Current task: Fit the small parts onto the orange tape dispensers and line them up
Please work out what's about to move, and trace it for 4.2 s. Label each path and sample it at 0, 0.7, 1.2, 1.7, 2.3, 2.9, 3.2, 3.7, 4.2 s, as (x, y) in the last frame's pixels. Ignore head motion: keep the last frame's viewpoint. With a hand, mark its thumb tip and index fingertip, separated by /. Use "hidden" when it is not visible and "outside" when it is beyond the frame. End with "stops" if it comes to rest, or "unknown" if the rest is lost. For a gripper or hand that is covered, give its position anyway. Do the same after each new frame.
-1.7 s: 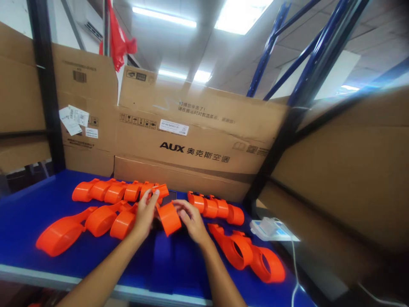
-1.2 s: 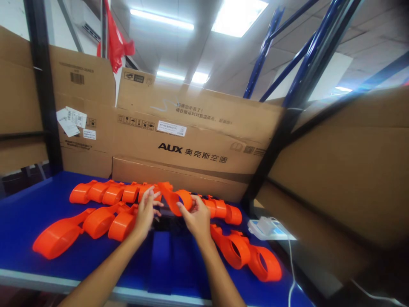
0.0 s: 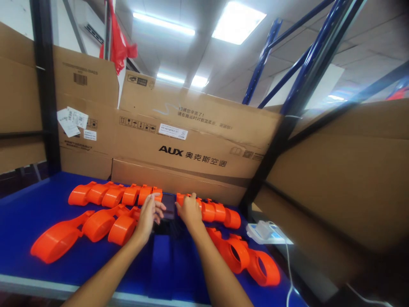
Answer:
orange tape dispenser: (196, 206) (196, 206) (195, 204) (206, 185) (167, 219) (174, 231) (175, 236) (176, 238) (174, 239)
small dark blue plastic guard: hidden hidden hidden hidden (166, 188) (172, 196) (179, 198) stops
left hand: (154, 195)/(159, 194) (156, 196)/(161, 195) (157, 196)/(161, 196) (163, 202)/(165, 199) (156, 198)/(162, 195) (168, 206)/(168, 198) (172, 205)/(172, 197) stops
right hand: (178, 202)/(184, 201) (196, 209)/(191, 195) (194, 212)/(193, 195) (199, 193)/(200, 173) (162, 232)/(159, 201) (179, 207)/(179, 211) (182, 210)/(183, 215) (182, 213)/(182, 219) (182, 212)/(180, 217)

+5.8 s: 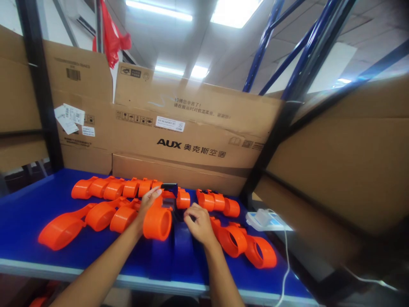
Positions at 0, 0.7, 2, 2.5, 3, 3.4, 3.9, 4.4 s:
orange tape dispenser: (157, 218) (169, 221) (167, 224) (164, 227) (166, 227) (164, 229) stops
small dark blue plastic guard: (169, 188) (171, 188) (167, 191) (167, 192) (169, 193) (171, 194) (203, 201) hidden
left hand: (162, 190)/(161, 192) (167, 191)/(166, 186) (170, 192)/(169, 192) (172, 195)/(169, 195) (171, 193)/(169, 194) (170, 193)/(170, 196) (166, 190)/(165, 195) (169, 193)/(167, 197)
right hand: (186, 215)/(186, 221) (178, 197)/(179, 185) (178, 202)/(175, 188) (178, 203)/(174, 190) (177, 203)/(175, 192) (181, 200)/(178, 198) (200, 201)/(197, 202) (193, 202)/(188, 197)

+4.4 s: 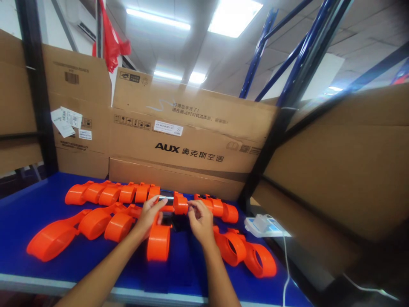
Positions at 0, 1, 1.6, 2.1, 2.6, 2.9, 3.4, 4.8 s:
orange tape dispenser: (159, 236) (145, 224) (154, 231) (161, 243) (167, 236) (161, 233) (135, 213) (162, 200)
thin metal cutter blade: (166, 198) hidden (162, 193) (172, 204) (179, 199) (181, 199) (180, 201) hidden
left hand: (167, 199)/(165, 202) (146, 188)/(149, 199) (159, 193)/(163, 199) (173, 208)/(172, 203) (173, 208)/(172, 198) (169, 203)/(170, 195) (142, 188)/(145, 198) (144, 187)/(144, 183)
right hand: (191, 208)/(186, 203) (173, 216)/(176, 217) (176, 214)/(174, 215) (179, 206)/(177, 205) (185, 202)/(184, 202) (188, 202)/(186, 202) (186, 202)/(184, 204) (166, 209)/(172, 191)

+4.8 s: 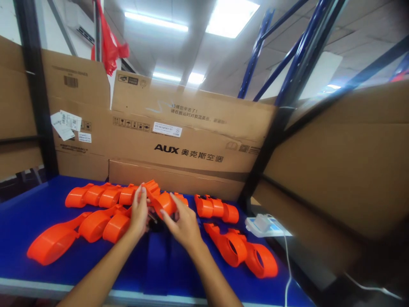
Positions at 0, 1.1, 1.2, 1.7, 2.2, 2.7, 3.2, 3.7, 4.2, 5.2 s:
orange tape dispenser: (162, 201) (190, 203) stops
orange tape dispenser: (204, 208) (204, 208) (204, 208) (204, 208) (204, 202) (203, 197) (194, 182) (157, 210) (166, 230) (162, 235)
small dark blue plastic guard: hidden hidden hidden hidden hidden hidden hidden (157, 182) (172, 195) (169, 196)
left hand: (144, 189)/(144, 185) (155, 194)/(157, 195) (155, 194)/(158, 195) (156, 194)/(158, 196) (156, 195)/(159, 196) (158, 196)/(161, 197) (161, 197)/(163, 193) (154, 192)/(157, 194) (167, 202)/(169, 196) (167, 203)/(169, 197)
right hand: (166, 210)/(172, 192) (203, 197)/(209, 196) (203, 198)/(210, 197) (205, 201)/(210, 200) (211, 195)/(211, 192) (212, 191)/(210, 192) (201, 177)/(202, 176) (160, 209)/(159, 207) (176, 205)/(173, 209) (176, 209)/(175, 217)

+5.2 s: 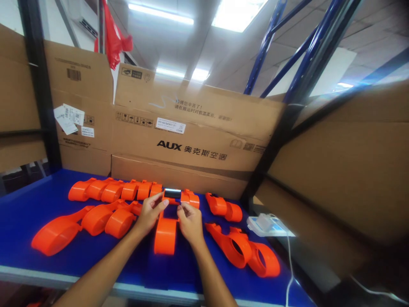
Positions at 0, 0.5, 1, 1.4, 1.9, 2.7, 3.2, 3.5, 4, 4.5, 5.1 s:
orange tape dispenser: (166, 231) (152, 226) (161, 227) (166, 227) (164, 234) (166, 230) (164, 232) (162, 234) (163, 236) (158, 231) (161, 233)
small dark blue plastic guard: (172, 193) (166, 190) (169, 190) (170, 192) (167, 196) (165, 195) (165, 196) (168, 197) (168, 197) (194, 197) hidden
left hand: (170, 200)/(172, 193) (155, 192)/(159, 198) (165, 196)/(166, 195) (168, 196)/(168, 197) (170, 197)/(167, 202) (169, 196)/(168, 200) (171, 198)/(168, 200) (167, 194)/(167, 199) (168, 196)/(169, 202) (163, 191)/(166, 198) (166, 194)/(168, 200)
right hand: (179, 205)/(178, 213) (187, 215)/(182, 212) (181, 207)/(180, 194) (176, 203)/(177, 188) (176, 205)/(173, 194) (176, 207)/(172, 192) (176, 208)/(172, 194) (174, 206)/(172, 194) (175, 206)/(171, 200) (195, 197)/(192, 201) (196, 201)/(191, 196)

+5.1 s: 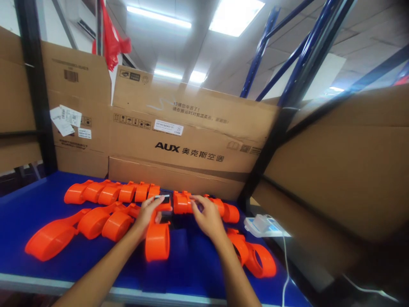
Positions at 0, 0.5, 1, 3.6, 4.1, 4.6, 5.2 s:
orange tape dispenser: (158, 235) (155, 233) (148, 227) (133, 214) (154, 207) (168, 211) (204, 204)
left hand: (164, 196)/(165, 202) (158, 192)/(162, 200) (151, 189)/(156, 199) (135, 185)/(138, 193) (145, 188)/(141, 184) (154, 191)/(151, 186) (155, 193)/(155, 189)
right hand: (193, 202)/(189, 198) (175, 202)/(171, 194) (175, 217)/(179, 215) (156, 214)/(154, 217) (162, 211)/(162, 194) (172, 212)/(172, 197) (202, 198)/(207, 197)

